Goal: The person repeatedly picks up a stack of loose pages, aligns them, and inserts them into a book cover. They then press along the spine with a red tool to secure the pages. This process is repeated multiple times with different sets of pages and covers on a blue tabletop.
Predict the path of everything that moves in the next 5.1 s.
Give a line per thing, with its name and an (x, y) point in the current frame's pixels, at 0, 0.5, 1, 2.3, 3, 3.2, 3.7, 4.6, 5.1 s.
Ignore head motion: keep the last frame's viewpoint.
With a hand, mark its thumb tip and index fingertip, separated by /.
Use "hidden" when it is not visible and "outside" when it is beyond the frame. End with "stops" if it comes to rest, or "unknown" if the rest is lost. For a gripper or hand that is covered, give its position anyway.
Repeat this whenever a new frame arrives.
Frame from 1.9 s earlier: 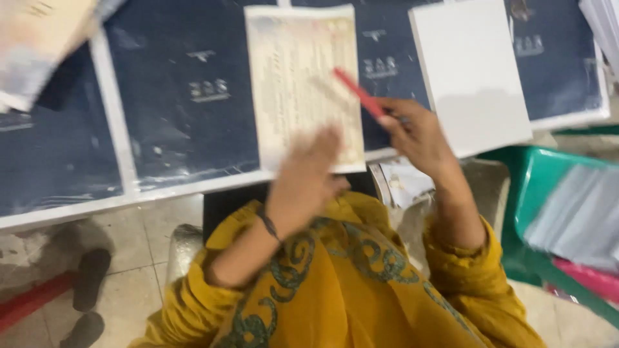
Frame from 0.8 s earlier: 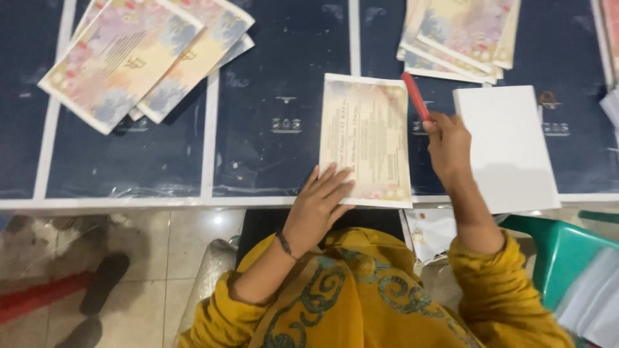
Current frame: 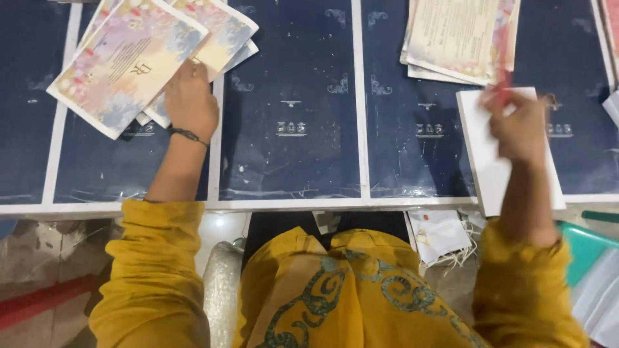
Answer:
red stick tool: (503, 72) (434, 156) (413, 197) (433, 159) (581, 132) (610, 140) (475, 148) (426, 139) (416, 142)
floral book cover: (213, 39) (287, 65) (356, 153) (342, 142) (328, 150) (330, 148) (298, 147) (301, 147) (302, 151)
white page block: (503, 152) (503, 152) (503, 152) (503, 152) (509, 143) (543, 131) (393, 145) (375, 148) (371, 152)
left hand: (193, 92)/(202, 81) (235, 98)/(245, 80) (377, 212)/(376, 209) (246, 191)/(245, 182) (234, 192)/(229, 183) (248, 191)/(249, 177) (339, 202)/(340, 187) (329, 206)/(332, 187) (317, 256)/(329, 231)
right hand: (491, 95)/(485, 109) (425, 168)/(402, 165) (394, 204)/(389, 194) (425, 196)/(435, 173) (520, 154)/(584, 159) (541, 155)/(592, 158) (426, 164)/(445, 161) (405, 174)/(422, 168) (401, 174)/(419, 169)

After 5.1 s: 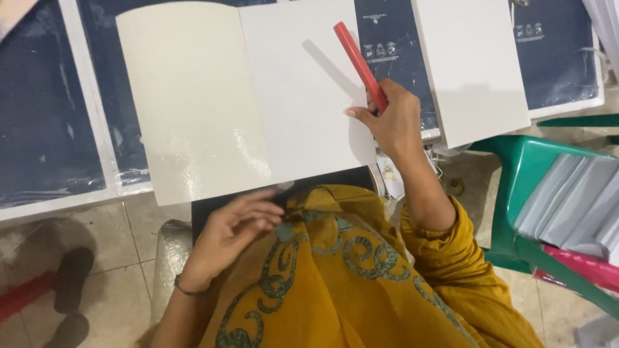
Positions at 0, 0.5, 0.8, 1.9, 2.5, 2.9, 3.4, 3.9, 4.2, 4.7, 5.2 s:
red stick tool: (362, 68) (360, 50) (343, 107) (217, 122) (340, 22) outside outside (375, 51) (375, 86) (362, 112) (361, 120)
floral book cover: (218, 102) (290, 76) (284, 78) (281, 78) (277, 76) outside outside stops
floral book cover: outside outside outside outside outside outside outside outside (265, 33) (270, 64) (271, 63)
left hand: (263, 225)/(272, 193) (290, 136)/(300, 126) (322, 143)/(314, 101) (346, 201)/(353, 171) (281, 163)/(280, 141) (205, 84)/(189, 49) outside outside (184, 38)/(177, 3) (323, 130)/(312, 135) (330, 144)/(309, 140)
right hand: (350, 111)/(369, 101) (350, 91)/(353, 95) (345, 142)/(353, 106) (265, 65)/(254, 60) (348, 58)/(353, 46) outside (408, 9)/(413, 12) (349, 86)/(342, 61) (339, 113)/(343, 110) (333, 128)/(332, 123) (332, 134)/(330, 129)

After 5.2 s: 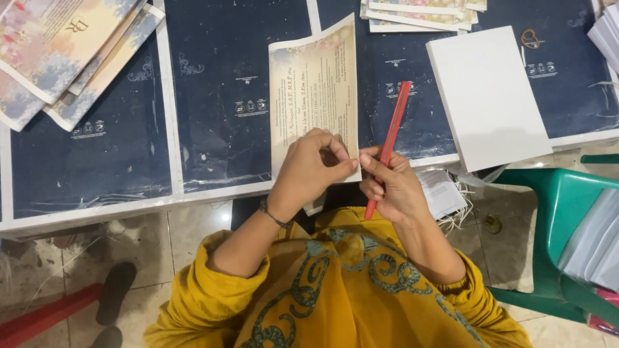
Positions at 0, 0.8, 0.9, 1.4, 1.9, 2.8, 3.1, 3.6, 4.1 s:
red stick tool: (388, 148) (381, 148) (381, 148) (375, 143) (366, 129) (547, 74) (575, 66) (448, 88) (410, 84)
floral book cover: (314, 100) (312, 104) (312, 104) (309, 106) (309, 109) (292, 126) (291, 118) (228, 126) (230, 129)
white page block: (488, 98) (488, 98) (488, 98) (488, 98) (488, 98) (483, 97) (496, 82) (335, 106) (317, 109)
left hand: (360, 164)/(342, 162) (351, 169)/(343, 163) (348, 170)/(343, 162) (350, 171)/(345, 165) (350, 169)/(341, 166) (190, 192)/(180, 185) (200, 178)/(190, 173) (309, 172)/(300, 146) (303, 175)/(297, 159)
right hand: (362, 160)/(360, 155) (350, 158)/(351, 156) (349, 159)/(351, 157) (350, 166)/(352, 154) (357, 169)/(356, 155) (499, 100)/(543, 105) (513, 97)/(566, 102) (403, 111)/(413, 96) (376, 114)/(386, 98)

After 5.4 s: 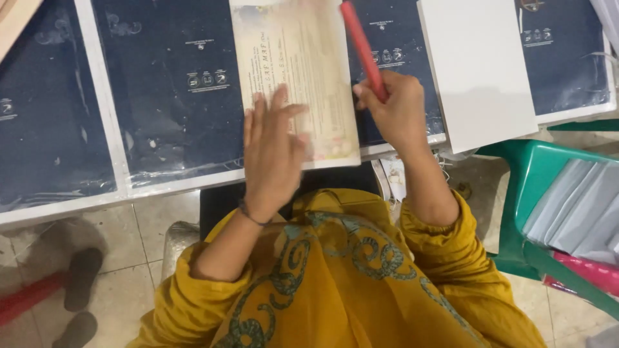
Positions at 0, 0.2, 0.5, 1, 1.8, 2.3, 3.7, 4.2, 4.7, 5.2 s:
red stick tool: (365, 53) (357, 96) (346, 108) (242, 146) (387, 48) outside (345, 132) (355, 98) (461, 55) (548, 40)
floral book cover: (297, 82) (298, 79) (299, 82) (288, 80) (288, 74) outside outside stops
floral book cover: outside outside outside outside outside outside (257, 68) (274, 75) (263, 100) (263, 93)
white page block: (478, 70) (478, 70) (478, 70) (478, 70) (478, 70) (478, 70) (478, 70) (478, 70) (478, 70) (465, 67)
left hand: (307, 125)/(288, 89) (333, 143)/(317, 97) (334, 146)/(315, 99) (344, 192)/(349, 175) (298, 162)/(292, 135) (43, 25)/outside (315, 145)/(302, 143) (275, 140)/(272, 132) (168, 186)/(156, 175) (169, 159)/(165, 148)
right hand: (355, 87)/(362, 93) (351, 134)/(360, 82) (349, 145)/(354, 106) (269, 101)/(273, 87) (349, 71)/(358, 66) outside (315, 150)/(315, 138) (343, 141)/(348, 120) (438, 94)/(452, 95) (493, 73)/(530, 77)

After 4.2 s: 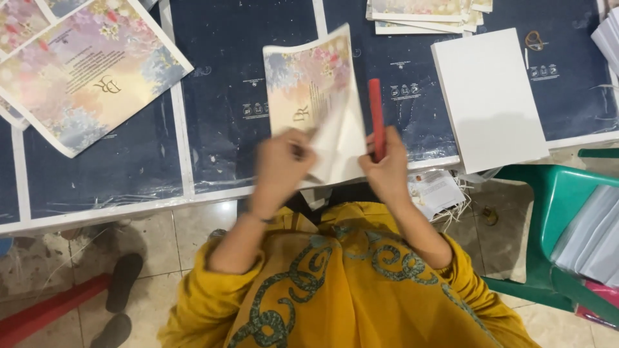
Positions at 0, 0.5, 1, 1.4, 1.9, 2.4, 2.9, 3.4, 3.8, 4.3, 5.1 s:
red stick tool: (377, 124) (471, 88) (553, 74) (558, 74) (543, 122) (423, 103) (416, 106) (389, 104) (386, 104) (375, 101) (366, 144)
floral book cover: (314, 106) (301, 125) (301, 120) (301, 117) (288, 119) (252, 130) (253, 128) (261, 124) (257, 127) (271, 127) (331, 114)
white page block: (489, 101) (489, 101) (478, 98) (480, 97) (469, 88) (346, 114) (344, 114) (338, 118) (339, 118) (334, 118) hidden
left hand: (309, 157)/(307, 151) (219, 194)/(210, 185) (224, 171)/(221, 162) (231, 167)/(228, 162) (278, 168)/(280, 156) (309, 176)/(305, 160) (306, 176)/(304, 162) (303, 177)/(302, 162) (302, 189)/(306, 175) (285, 178)/(284, 183) (360, 168)/(352, 136)
right hand: (366, 160)/(371, 142) (452, 121)/(465, 122) (504, 102)/(540, 106) (508, 101)/(540, 110) (497, 116)/(522, 107) (387, 127)/(398, 118) (385, 131)/(395, 120) (379, 136)/(393, 130) (381, 136)/(396, 130) (374, 135)/(389, 129) (370, 175)/(373, 144)

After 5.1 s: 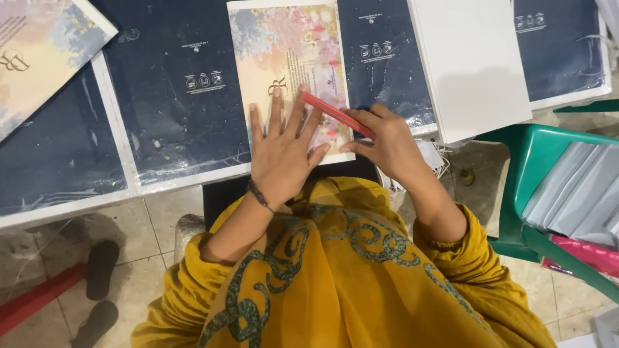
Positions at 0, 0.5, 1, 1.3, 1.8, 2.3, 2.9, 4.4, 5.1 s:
red stick tool: (339, 116) (256, 155) (248, 128) (361, 24) outside (363, 65) hidden (377, 86) (546, 34)
floral book cover: (291, 85) (284, 83) (276, 85) (289, 82) outside outside stops
floral book cover: (41, 53) (41, 53) (41, 53) (41, 53) (28, 46) (194, 37) (326, 108) (287, 87) (264, 101)
left hand: (331, 145)/(321, 109) (349, 192)/(346, 173) (302, 173)/(308, 159) (293, 167)/(293, 142) (101, 79)/(65, 31) (153, 93)/(158, 78) (313, 188)/(305, 106) (200, 144)/(196, 137) (167, 168)/(155, 160)
right hand: (344, 151)/(346, 115) (316, 102)/(316, 85) (277, 122)/(256, 108) (349, 62)/(355, 54) outside (346, 77)/(332, 60) (340, 144)/(350, 120) (366, 132)/(372, 113) (483, 70)/(534, 70)

